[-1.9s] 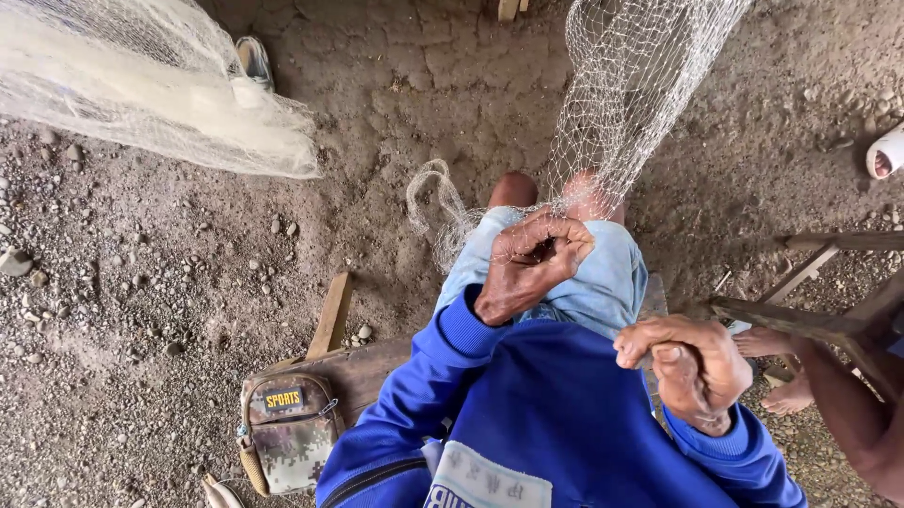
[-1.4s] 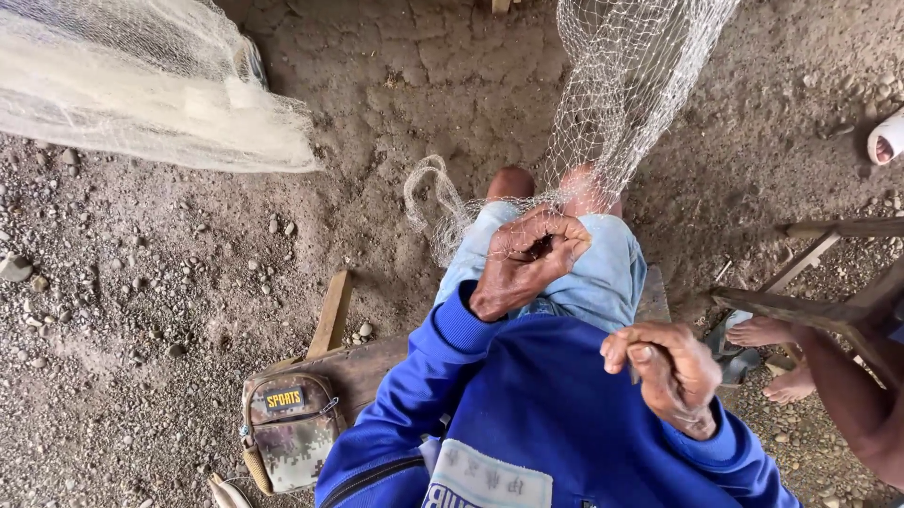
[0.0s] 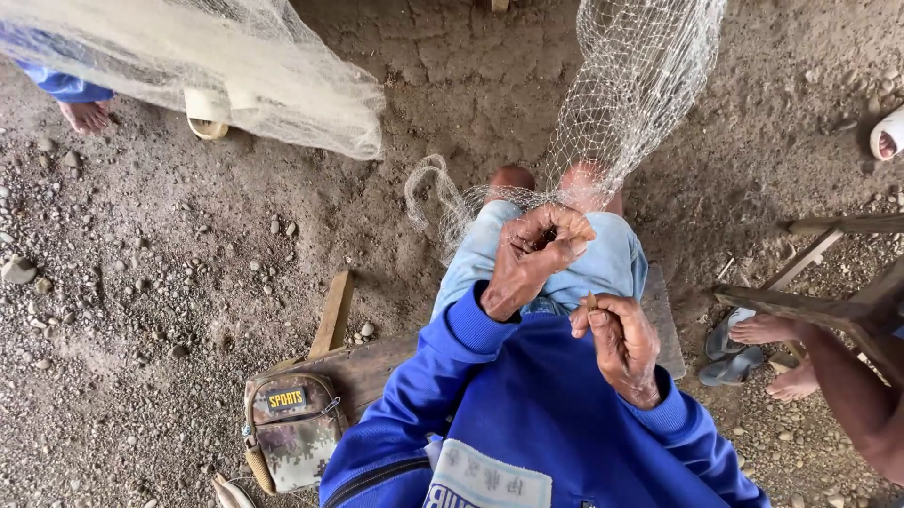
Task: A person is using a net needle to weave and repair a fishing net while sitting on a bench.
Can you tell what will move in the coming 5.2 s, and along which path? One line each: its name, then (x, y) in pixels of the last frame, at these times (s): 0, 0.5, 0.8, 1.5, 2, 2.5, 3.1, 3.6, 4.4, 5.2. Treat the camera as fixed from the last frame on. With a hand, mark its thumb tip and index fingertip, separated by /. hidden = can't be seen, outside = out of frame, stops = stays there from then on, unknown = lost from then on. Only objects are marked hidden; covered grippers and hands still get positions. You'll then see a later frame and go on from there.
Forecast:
wooden net needle: (590, 303) (588, 291) (587, 291) (616, 221) (635, 245) (627, 216) (626, 169) (692, 200) (685, 111) (603, 249)
white open-mesh fishing net: (621, 113) (619, 113) (607, 109) (625, 88) (652, 84) (638, 50) (636, 9) (657, 5) outside (607, 63)
left hand: (581, 241)/(585, 235) (586, 225)/(587, 233) (583, 222)/(587, 229) (579, 220)/(580, 219) (578, 174)/(582, 181) (575, 148)/(585, 164) (569, 112)/(581, 124) (595, 118)/(602, 133) (595, 145)/(606, 158) (523, 155)/(537, 171)
right hand: (595, 312)/(586, 305) (592, 301)/(583, 289) (599, 300)/(585, 291) (637, 175)/(636, 177) (624, 220)/(631, 213) (608, 193)/(622, 190) (591, 144)/(601, 145) (712, 184)/(666, 177) (691, 72)/(653, 44) (574, 218)/(580, 209)

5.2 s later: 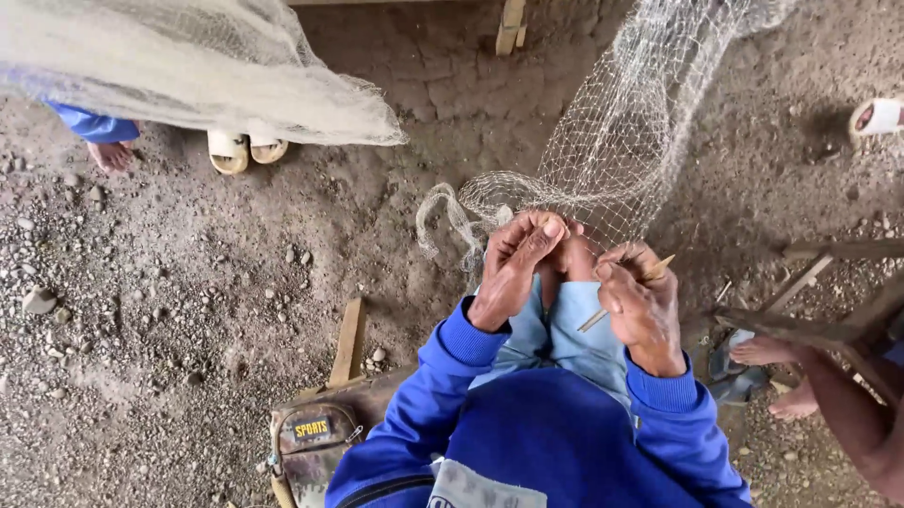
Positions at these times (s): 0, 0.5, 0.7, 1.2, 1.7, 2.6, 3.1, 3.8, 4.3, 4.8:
wooden net needle: (626, 294) (616, 306) (613, 314) (633, 341) (665, 420) (609, 359) (667, 334) (621, 393) (637, 308) (637, 296)
white open-mesh fishing net: (629, 141) (611, 153) (604, 166) (609, 163) (619, 176) (608, 173) (620, 181) (617, 182) (615, 182) (623, 186)
left hand: (559, 218)/(570, 230) (558, 229)/(568, 241) (560, 239)/(569, 251) (567, 255)/(579, 259) (583, 276)/(593, 272) (580, 267)/(586, 258) (591, 278)/(596, 272) (586, 277)/(592, 269) (593, 284)/(596, 279) (596, 288)/(606, 283)
right hand: (599, 266)/(604, 258) (587, 276)/(596, 271) (586, 283)/(593, 276) (647, 300)/(623, 292) (644, 404)/(644, 385) (615, 367)/(603, 339) (668, 335)/(671, 321) (613, 407)/(588, 398) (646, 322)/(642, 302) (638, 300)/(639, 288)

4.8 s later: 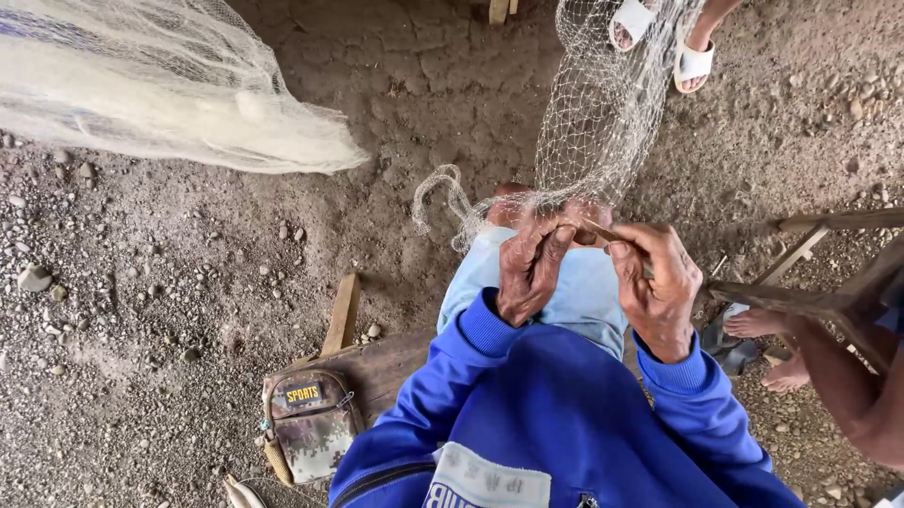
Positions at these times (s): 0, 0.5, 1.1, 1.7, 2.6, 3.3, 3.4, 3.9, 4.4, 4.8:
wooden net needle: (614, 238) (545, 358) (634, 310) (541, 390) (541, 337) (569, 480) (558, 471) (536, 471) (541, 457) (543, 460)
white open-mesh fishing net: (599, 120) (600, 120) (584, 121) (591, 120) (598, 124) (603, 129) (602, 128) (587, 125) (591, 127) (622, 135)
left hand: (573, 229)/(583, 223) (566, 236)/(574, 225) (551, 230)/(548, 209) (553, 231)/(547, 215) (562, 238)/(564, 231) (563, 243)/(571, 233) (563, 244)/(570, 233) (552, 239)/(558, 228) (551, 249)/(567, 243) (572, 256)/(571, 245)
right hand: (616, 242)/(617, 230) (538, 377)/(533, 369) (622, 322)/(621, 306) (535, 385)/(517, 362) (543, 336)/(534, 327) (539, 449)/(517, 415) (531, 443)/(507, 412) (516, 446)/(492, 415) (528, 439)/(504, 419) (529, 445)/(502, 423)

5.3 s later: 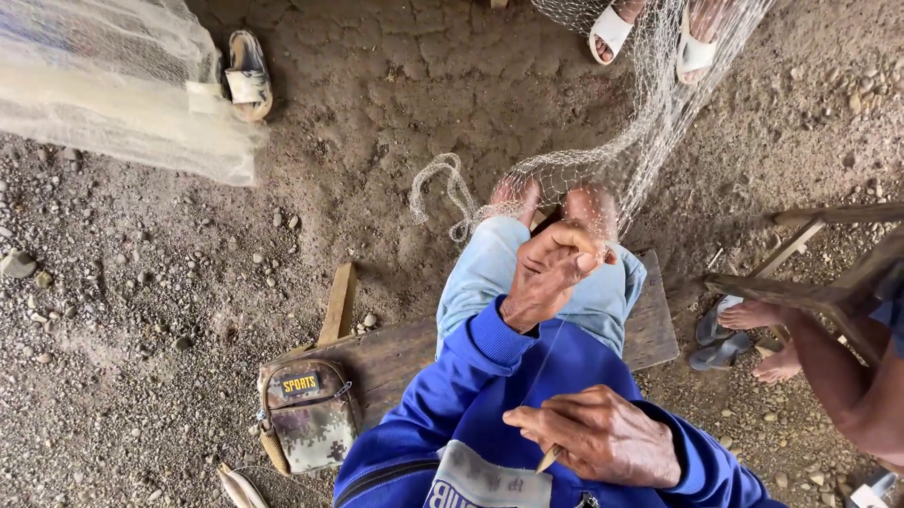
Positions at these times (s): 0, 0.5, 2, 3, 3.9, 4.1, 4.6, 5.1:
wooden net needle: (552, 453) (539, 458) (538, 443) (539, 437) (503, 440) (504, 440) (504, 438) (536, 459)
white open-mesh fishing net: (653, 124) (653, 131) (660, 127) (655, 124) (635, 129) (635, 125) (636, 125) (655, 124)
left hand: (589, 261)/(592, 254) (592, 263)/(595, 251) (610, 253)/(619, 239) (604, 247)/(613, 233) (584, 260)/(594, 251) (585, 255)/(594, 248) (588, 250)/(596, 242) (604, 250)/(616, 236)
right hand: (530, 440)/(508, 413) (526, 441)/(500, 414) (533, 428)/(502, 398) (528, 429)/(504, 398) (497, 427)/(475, 393) (502, 420)/(475, 390) (500, 418)/(476, 385) (523, 440)/(493, 407)

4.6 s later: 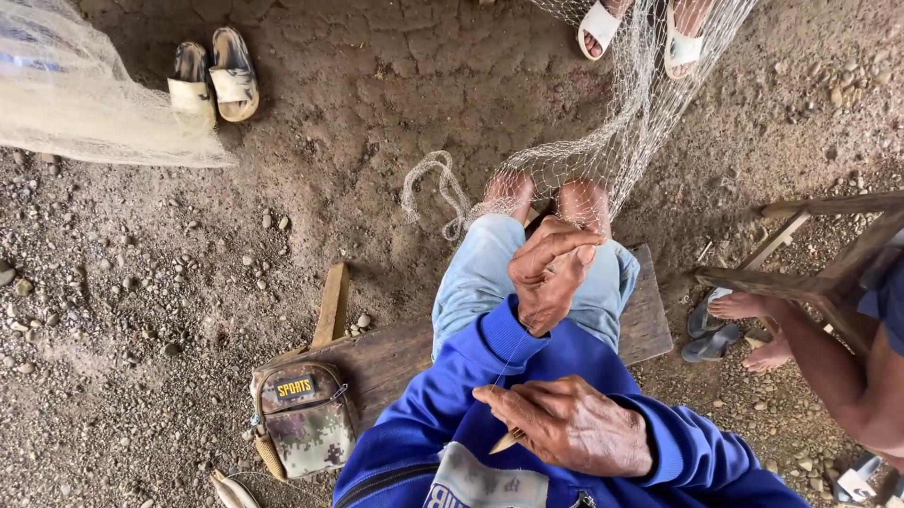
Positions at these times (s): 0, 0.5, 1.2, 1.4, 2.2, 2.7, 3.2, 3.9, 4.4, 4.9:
wooden net needle: (510, 439) (542, 459) (544, 454) (543, 454) (518, 463) (494, 445) (769, 102) (618, 232) (613, 232) (693, 255)
white open-mesh fishing net: (636, 120) (655, 119) (656, 116) (656, 117) (632, 119) (618, 120) (626, 120) (615, 112) stops
left hand: (590, 247)/(597, 239) (606, 246)/(617, 232) (611, 242)/(622, 225) (612, 240)/(622, 223) (587, 254)/(587, 245) (569, 254)/(581, 245) (576, 246)/(582, 244) (564, 241)/(569, 236) (582, 240)/(580, 237) (580, 228)/(587, 219)
right hand: (505, 419)/(479, 387) (528, 440)/(498, 408) (527, 442)/(501, 400) (528, 436)/(502, 399) (515, 444)/(480, 416) (493, 438)/(466, 399) (755, 143)/(715, 101) (619, 230)/(620, 225) (595, 235)/(597, 222) (756, 296)/(701, 243)

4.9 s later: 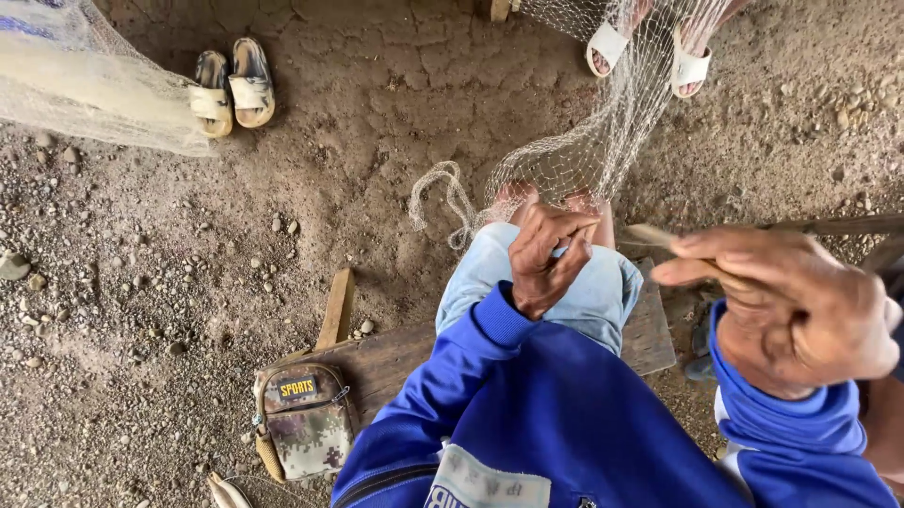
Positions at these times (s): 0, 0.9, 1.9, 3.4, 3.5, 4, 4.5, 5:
wooden net needle: (692, 254) (677, 300) (569, 422) (517, 415) (513, 419) (627, 403) (682, 237) (675, 235)
white open-mesh fishing net: (624, 120) (635, 124) (657, 128) (638, 146) (635, 145) (634, 150) (634, 138) (635, 140)
left hand: (584, 230)/(590, 221) (599, 232)/(606, 226) (618, 231)/(630, 226) (602, 253)/(606, 248) (606, 254)/(600, 246) (589, 253)/(602, 245) (574, 240)/(597, 246) (582, 242)/(601, 247)
right hand: (752, 294)/(700, 243) (654, 337)/(641, 328) (591, 428)/(567, 397) (544, 427)/(511, 403) (540, 423)/(508, 401) (654, 407)/(622, 379) (649, 238)/(657, 233) (643, 235)/(639, 230)

